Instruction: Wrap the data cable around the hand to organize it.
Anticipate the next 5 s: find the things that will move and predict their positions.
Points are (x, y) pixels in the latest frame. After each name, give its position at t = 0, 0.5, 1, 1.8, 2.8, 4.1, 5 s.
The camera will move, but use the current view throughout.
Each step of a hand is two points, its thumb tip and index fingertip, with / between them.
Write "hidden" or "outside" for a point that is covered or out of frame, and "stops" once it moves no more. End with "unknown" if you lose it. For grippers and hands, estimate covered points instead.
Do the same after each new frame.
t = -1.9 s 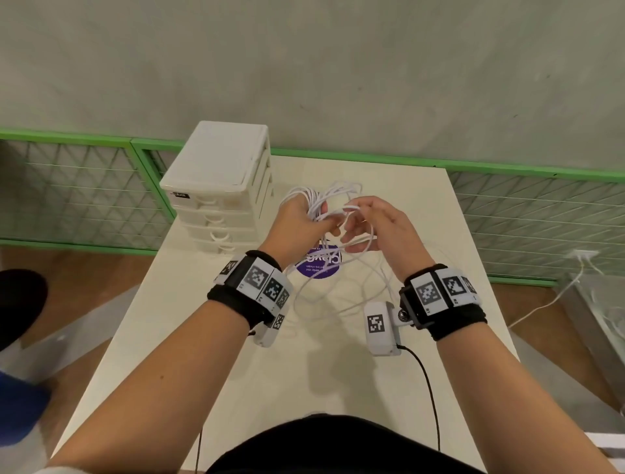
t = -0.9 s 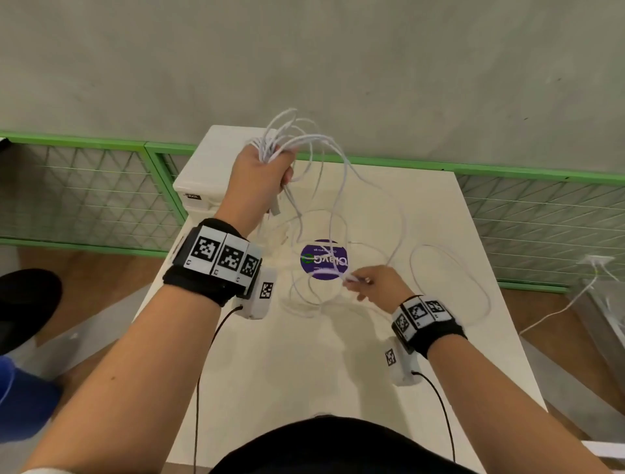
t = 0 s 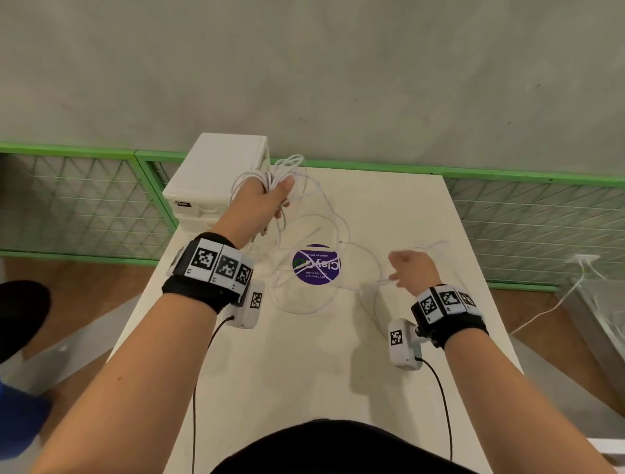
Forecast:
white data cable bundle: (298, 205) (315, 224) (319, 246) (342, 224) (290, 204) (346, 224) (335, 208)
left hand: (293, 175)/(287, 206) (322, 199)/(293, 205) (323, 194)/(291, 220) (331, 167)/(307, 202) (280, 176)/(273, 191) (366, 229)/(345, 240) (346, 219)/(339, 227)
right hand: (390, 254)/(390, 253) (382, 231)/(370, 220) (370, 244)/(390, 191) (381, 216)/(379, 228) (382, 240)/(378, 226) (354, 245)/(355, 242) (351, 254)/(346, 231)

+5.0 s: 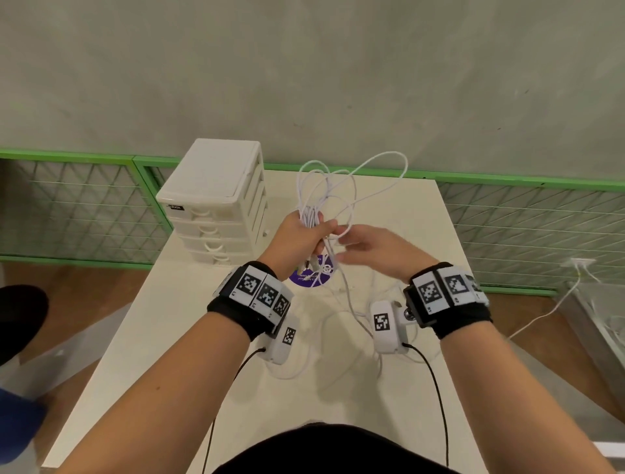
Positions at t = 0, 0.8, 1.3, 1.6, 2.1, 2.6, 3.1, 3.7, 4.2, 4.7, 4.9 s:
white data cable bundle: (322, 210) (317, 236) (326, 235) (328, 230) (330, 225) (334, 223) (331, 225) (318, 232) (321, 227) (317, 213) (314, 245)
left hand: (332, 220)/(326, 229) (298, 213)/(301, 234) (326, 217)/(328, 235) (318, 205)/(317, 223) (336, 221)/(329, 223) (332, 209)/(331, 218) (327, 206)/(332, 215) (251, 176)/(260, 176) (286, 165)/(301, 165) (314, 187)/(322, 187) (312, 227)/(313, 224)
right hand: (337, 254)/(333, 232) (383, 213)/(371, 211) (348, 231)/(337, 231) (340, 236)/(333, 238) (348, 220)/(344, 203) (341, 218)/(354, 204) (323, 248)/(327, 238) (397, 307)/(398, 304) (367, 311)/(374, 306) (322, 277)/(313, 266) (332, 246)/(323, 241)

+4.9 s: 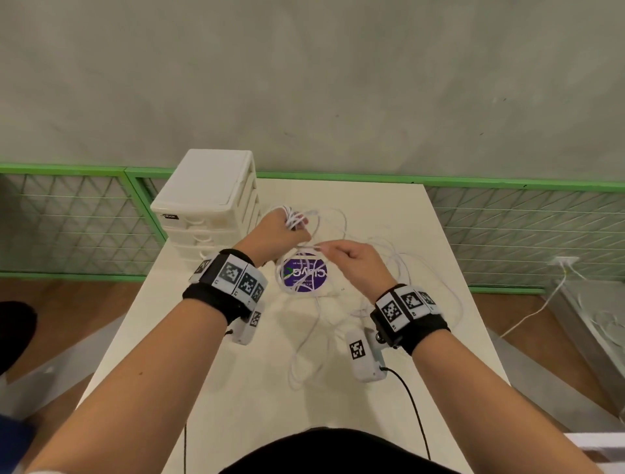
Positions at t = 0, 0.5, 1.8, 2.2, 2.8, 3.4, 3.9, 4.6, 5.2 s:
white data cable bundle: (308, 249) (303, 268) (297, 277) (293, 267) (296, 277) (310, 250) (300, 259) (315, 250) (305, 243)
left hand: (305, 232)/(307, 229) (309, 278)/(292, 270) (297, 285)/(283, 287) (297, 257)/(280, 263) (290, 287)/(276, 289) (309, 250)/(292, 248) (294, 262)/(280, 263) (323, 254)/(313, 245) (301, 243)/(284, 240)
right hand: (326, 249)/(317, 245) (398, 200)/(387, 203) (375, 156)/(375, 147) (337, 232)/(337, 210) (416, 127)/(408, 123) (326, 209)/(320, 207) (404, 164)/(398, 156) (330, 222)/(324, 217) (390, 194)/(386, 189)

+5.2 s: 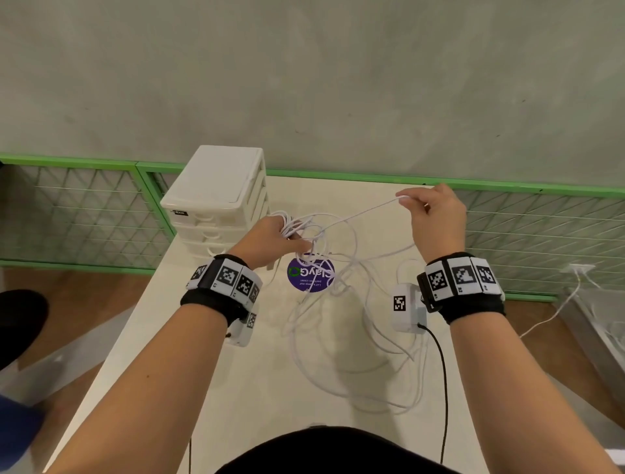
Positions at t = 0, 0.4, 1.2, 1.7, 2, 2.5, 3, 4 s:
white data cable bundle: (314, 244) (312, 236) (312, 234) (323, 233) (318, 229) (322, 233) (303, 239) (232, 189)
left hand: (310, 243)/(293, 240) (312, 234)/(306, 228) (317, 234)/(321, 230) (334, 238)/(325, 240) (323, 216)/(319, 228) (339, 251)/(327, 247) (299, 225)/(290, 238) (216, 176)/(214, 187)
right hand: (403, 196)/(399, 191) (332, 250)/(335, 237) (322, 248)/(331, 229) (343, 234)/(351, 227) (336, 233)/(344, 222) (339, 239)/(355, 220) (343, 234)/(346, 236) (456, 290)/(450, 290)

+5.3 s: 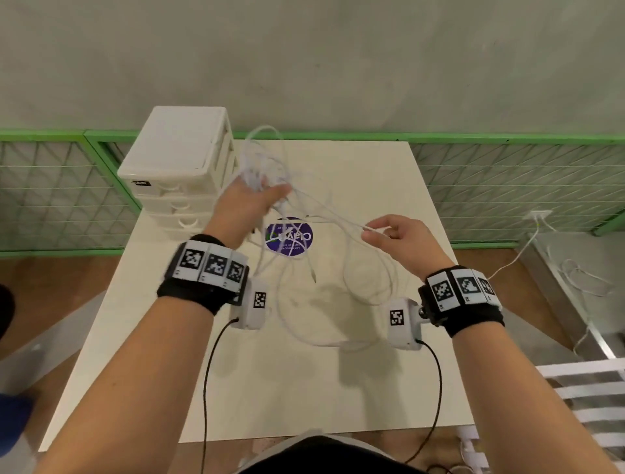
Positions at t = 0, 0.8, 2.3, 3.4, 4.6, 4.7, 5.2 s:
white data cable bundle: (283, 200) (319, 195) (272, 191) (271, 192) (298, 215) (293, 209) (291, 212)
left hand: (292, 185)/(281, 194) (332, 197)/(318, 214) (269, 177)/(281, 197) (264, 167)/(273, 181) (305, 188)/(290, 229) (294, 183)/(276, 212) (288, 186)/(276, 209)
right hand: (363, 233)/(366, 230) (325, 214)/(346, 213) (354, 182)/(343, 179) (325, 204)/(333, 184) (319, 207)/(313, 197) (329, 206)/(316, 202) (327, 204)/(307, 192)

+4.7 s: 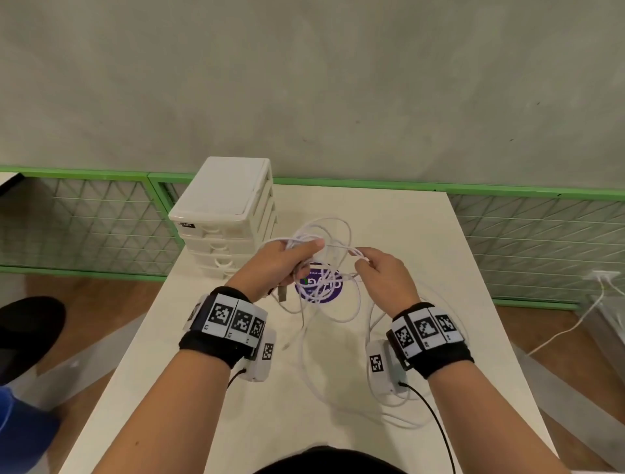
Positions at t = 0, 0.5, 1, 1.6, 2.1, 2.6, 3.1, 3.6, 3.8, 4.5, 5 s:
white data cable bundle: (322, 262) (320, 265) (313, 268) (315, 263) (317, 259) (297, 254) (314, 257) (318, 255) (322, 253) (334, 261) (310, 259)
left hand: (325, 239)/(305, 266) (319, 240)/(305, 262) (318, 240)/(310, 258) (327, 231)/(315, 250) (333, 237)/(319, 251) (292, 213)/(286, 222) (311, 226)/(306, 240) (310, 232)/(321, 237) (323, 231)/(332, 239) (344, 276)/(324, 267) (287, 240)/(287, 254)
right hand: (360, 260)/(346, 255) (358, 260)/(338, 246) (328, 281)/(323, 255) (329, 271)/(338, 259) (330, 250)/(336, 247) (378, 281)/(378, 282) (342, 268)/(326, 265) (372, 248)/(367, 250) (354, 256)/(349, 261) (367, 234)/(365, 220) (448, 244)/(436, 235)

